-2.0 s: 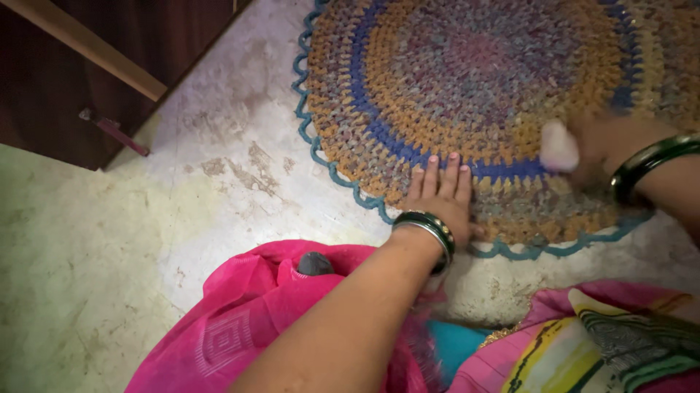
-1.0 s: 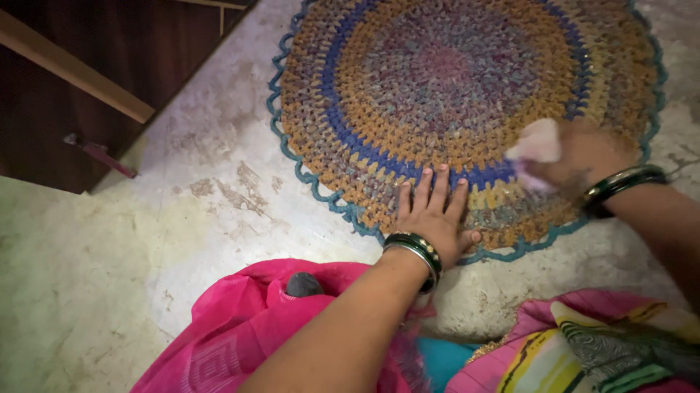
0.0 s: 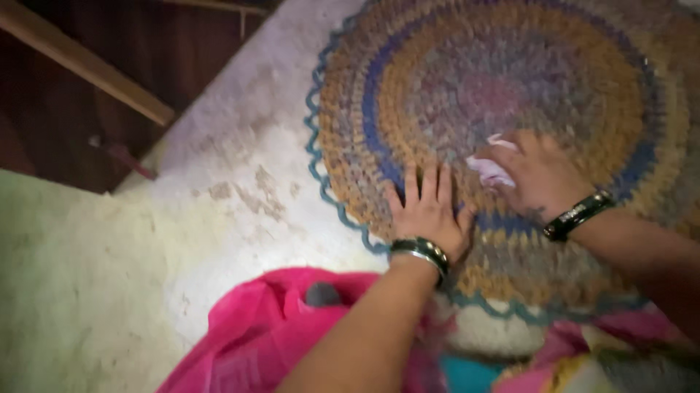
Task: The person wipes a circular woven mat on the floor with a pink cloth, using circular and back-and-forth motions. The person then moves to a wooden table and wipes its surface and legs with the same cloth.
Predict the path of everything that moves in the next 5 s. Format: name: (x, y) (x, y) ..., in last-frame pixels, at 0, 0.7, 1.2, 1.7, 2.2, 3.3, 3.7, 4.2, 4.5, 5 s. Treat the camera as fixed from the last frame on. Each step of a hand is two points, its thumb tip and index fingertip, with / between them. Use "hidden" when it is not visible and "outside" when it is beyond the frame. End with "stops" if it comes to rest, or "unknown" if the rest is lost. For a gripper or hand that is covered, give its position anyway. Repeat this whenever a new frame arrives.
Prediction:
small pink cloth: (492, 168) (454, 98) (445, 84) (502, 106) (615, 174) (607, 216) (606, 201) (607, 209) (609, 204) (610, 180)
left hand: (473, 210)/(443, 168) (451, 182)/(427, 142) (454, 182)/(428, 142) (453, 183)/(429, 142) (487, 185)/(471, 137) (614, 229)/(603, 179) (600, 225)/(583, 187) (598, 224)/(576, 184) (591, 226)/(568, 193) (584, 199)/(569, 149)
right hand: (488, 188)/(479, 155) (446, 107)/(445, 72) (438, 92)/(451, 56) (501, 117)/(505, 85) (614, 199)/(623, 164) (601, 230)/(602, 189) (593, 219)/(595, 188) (593, 224)/(602, 187) (595, 221)/(603, 186) (600, 204)/(608, 152)

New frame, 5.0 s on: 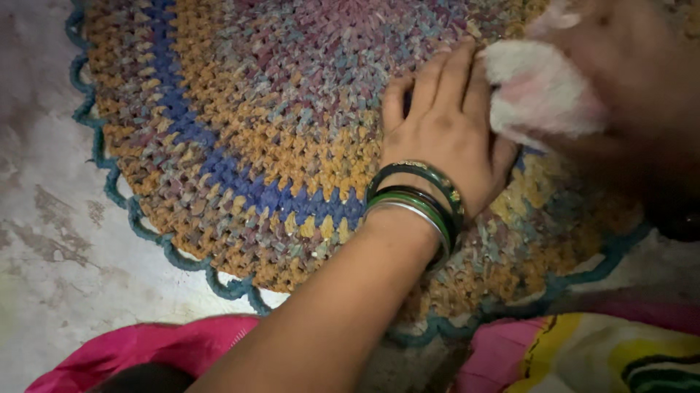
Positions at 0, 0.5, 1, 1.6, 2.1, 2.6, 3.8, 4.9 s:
small pink cloth: (540, 92) (505, 66) outside outside outside hidden outside outside
left hand: (509, 132)/(477, 57) (483, 113)/(465, 55) outside outside outside unknown
right hand: (532, 130)/(532, 48) (508, 100)/(493, 18) outside outside outside unknown

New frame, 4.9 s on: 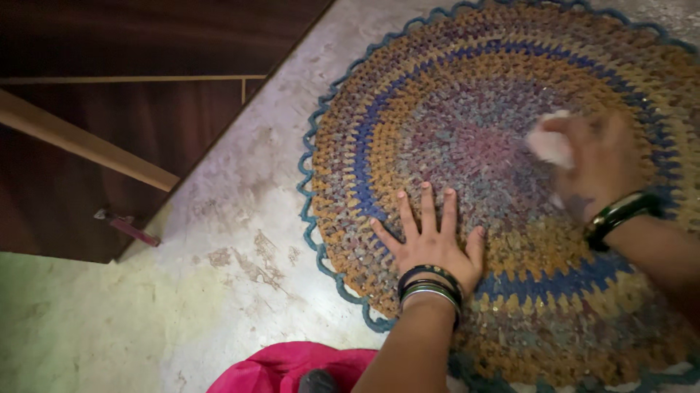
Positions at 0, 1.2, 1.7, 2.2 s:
small pink cloth: (551, 142) (618, 200) (343, 385) outside
left hand: (477, 231)/(447, 187) (481, 232)/(447, 191) (263, 324)/(304, 267) outside/(105, 361)
right hand: (561, 166)/(552, 129) (616, 197)/(644, 156) outside/(332, 378) outside

